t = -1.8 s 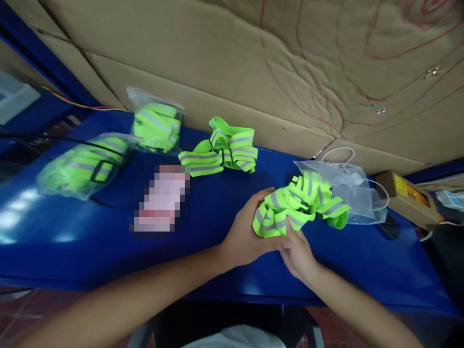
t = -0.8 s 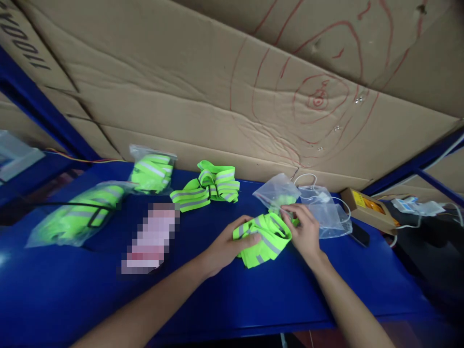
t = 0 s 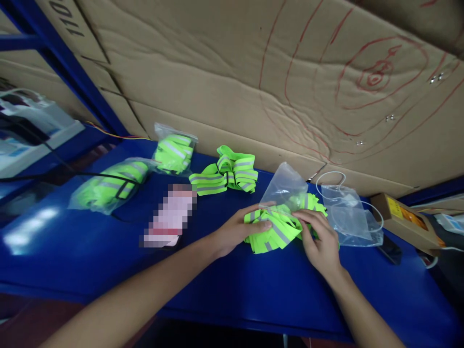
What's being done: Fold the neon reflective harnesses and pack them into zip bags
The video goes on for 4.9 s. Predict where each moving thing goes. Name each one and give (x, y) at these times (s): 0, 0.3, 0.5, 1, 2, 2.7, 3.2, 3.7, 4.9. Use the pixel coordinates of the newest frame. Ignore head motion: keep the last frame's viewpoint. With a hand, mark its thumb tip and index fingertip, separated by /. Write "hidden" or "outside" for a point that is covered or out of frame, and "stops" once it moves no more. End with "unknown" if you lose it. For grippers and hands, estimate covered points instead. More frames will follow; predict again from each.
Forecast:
neon reflective harness: (273, 229) (275, 227) (276, 225) (266, 217) (284, 211) (260, 197) (262, 200) (282, 236) (252, 241)
clear zip bag: (284, 189) (285, 185) (285, 185) (287, 194) (286, 191) (262, 203) (267, 210) (286, 244) (257, 230)
left hand: (275, 225)/(275, 204) (278, 222)/(274, 206) (277, 220)/(271, 206) (266, 210)/(262, 200) (279, 223)/(262, 212) (272, 214)/(267, 199) (271, 209)/(283, 227) (278, 266)/(277, 192) (261, 195)/(263, 202)
right hand: (301, 224)/(292, 216) (304, 223)/(300, 218) (305, 225)/(303, 222) (286, 233)/(285, 239) (274, 231)/(269, 230) (279, 235)/(280, 218) (297, 236)/(318, 217) (310, 229)/(305, 225) (291, 220)/(291, 222)

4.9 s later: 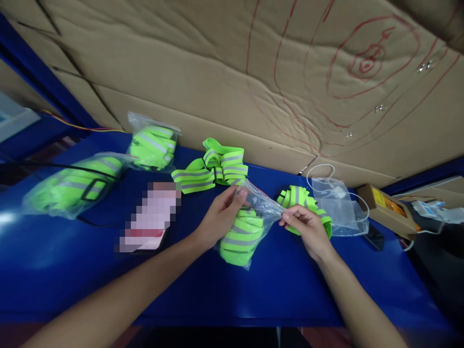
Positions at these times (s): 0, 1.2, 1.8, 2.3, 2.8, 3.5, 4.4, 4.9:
neon reflective harness: (242, 238) (245, 258) (247, 264) (249, 261) (250, 270) (252, 275) (251, 269) (248, 269)
clear zip bag: (247, 226) (249, 248) (250, 254) (251, 255) (252, 262) (253, 268) (252, 264) (249, 261)
left hand: (250, 189)/(253, 197) (260, 206)/(261, 218) (264, 215)/(265, 222) (262, 211)/(266, 216) (261, 213)/(270, 216) (265, 221)/(266, 226) (264, 217)/(266, 221) (265, 217)/(262, 220)
right hand: (282, 214)/(282, 216) (278, 223)/(281, 228) (276, 224)/(280, 228) (273, 226)/(273, 225) (274, 227)/(276, 230) (272, 228)/(272, 231) (273, 229)/(274, 232) (275, 228)/(276, 231)

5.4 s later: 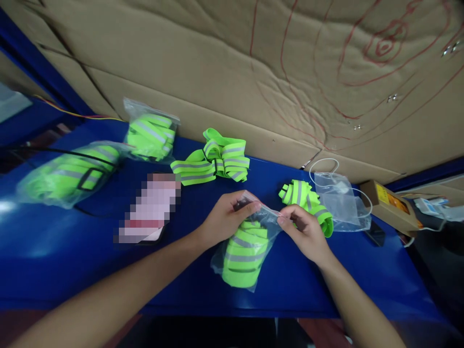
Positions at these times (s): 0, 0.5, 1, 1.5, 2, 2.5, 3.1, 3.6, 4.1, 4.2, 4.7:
neon reflective harness: (245, 254) (247, 258) (251, 252) (255, 269) (268, 202) (264, 182) stops
clear zip bag: (247, 244) (249, 247) (252, 242) (254, 261) (268, 193) (267, 177) stops
neon reflective harness: (306, 204) (306, 204) (306, 204) (306, 204) (306, 204) (296, 213) (298, 247) (253, 255) (246, 250) (254, 245) (275, 241)
left hand: (264, 205)/(261, 210) (267, 213)/(263, 215) (267, 210)/(263, 211) (264, 211)/(270, 216) (252, 198)/(251, 178) (274, 250)/(277, 248) (269, 243)/(284, 216) (272, 217)/(264, 212) (263, 202)/(261, 215) (258, 199)/(252, 217) (275, 233)/(264, 198)
right hand: (278, 219)/(279, 221) (277, 220)/(277, 222) (280, 215)/(278, 214) (272, 220)/(271, 217) (280, 170)/(279, 167) (286, 210)/(297, 183) (281, 240)/(278, 209) (280, 238)/(292, 196) (274, 246)/(266, 223) (285, 238)/(281, 218) (296, 239)/(296, 195)

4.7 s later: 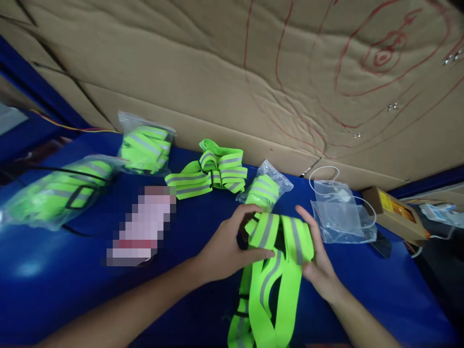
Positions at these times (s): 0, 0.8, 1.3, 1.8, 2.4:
neon reflective harness: (274, 266) (262, 275) (252, 284) (262, 284) (270, 289)
left hand: (275, 254)/(263, 214) (259, 223)/(262, 222) (266, 228)/(261, 217) (254, 215)/(252, 204) (267, 261)/(270, 241)
right hand: (297, 261)/(297, 210) (301, 225)/(293, 235) (267, 263)/(268, 224) (271, 270)/(271, 229) (276, 278)/(279, 223)

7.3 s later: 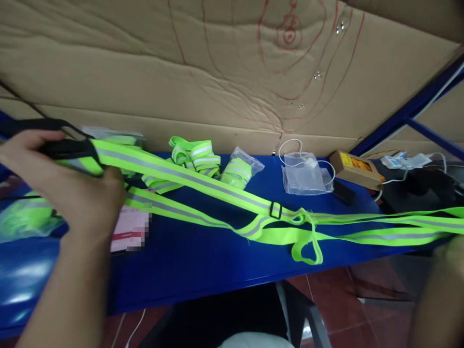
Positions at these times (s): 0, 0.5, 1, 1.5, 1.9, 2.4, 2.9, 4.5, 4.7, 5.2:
neon reflective harness: (261, 217) (260, 233) (258, 259) (247, 243) (244, 241) (244, 246) (251, 250) (214, 194) (210, 168) (208, 164)

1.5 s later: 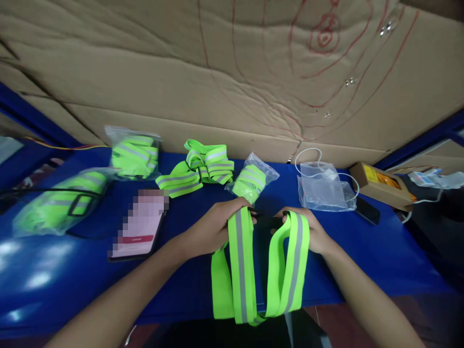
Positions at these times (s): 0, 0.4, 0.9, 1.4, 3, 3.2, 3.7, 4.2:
neon reflective harness: (261, 266) (257, 263) (257, 268) (271, 284) (228, 206) (225, 176) (224, 174) (233, 170)
left hand: (252, 223)/(253, 218) (255, 228)/(253, 230) (250, 234)/(261, 239) (250, 266)/(270, 263) (235, 140)/(221, 122) (224, 125)/(213, 113) (211, 106)/(198, 89) (173, 84)/(208, 69)
right hand: (280, 221)/(278, 227) (276, 223)/(277, 230) (270, 237)/(257, 217) (289, 314)/(261, 242) outside/(247, 323) (250, 331)/(245, 298) (246, 283)/(240, 264) (289, 274)/(279, 254)

